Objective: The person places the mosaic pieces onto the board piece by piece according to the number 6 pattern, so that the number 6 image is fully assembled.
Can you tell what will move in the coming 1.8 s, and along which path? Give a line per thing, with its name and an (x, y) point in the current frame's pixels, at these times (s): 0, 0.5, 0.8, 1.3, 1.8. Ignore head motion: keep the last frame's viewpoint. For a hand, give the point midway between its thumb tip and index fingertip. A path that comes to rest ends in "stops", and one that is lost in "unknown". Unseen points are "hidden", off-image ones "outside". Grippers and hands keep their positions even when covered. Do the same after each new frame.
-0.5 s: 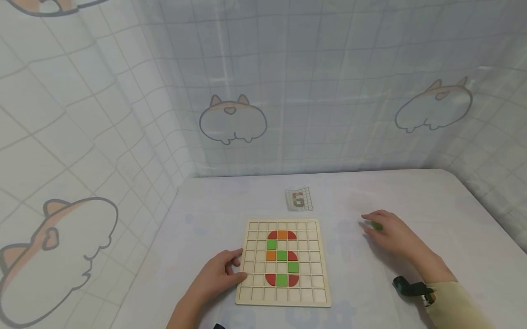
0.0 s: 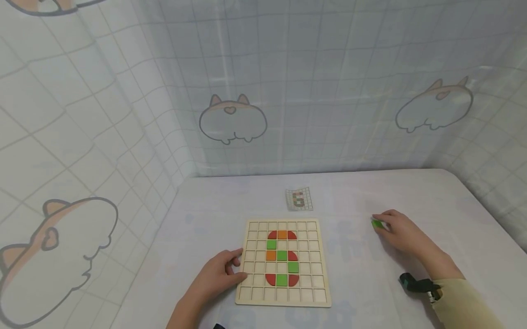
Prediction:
green square mosaic tile: (377, 224) (376, 224) (373, 225) (354, 226) (330, 232)
right hand: (369, 226) (371, 229) (368, 229) (350, 232) (323, 239)

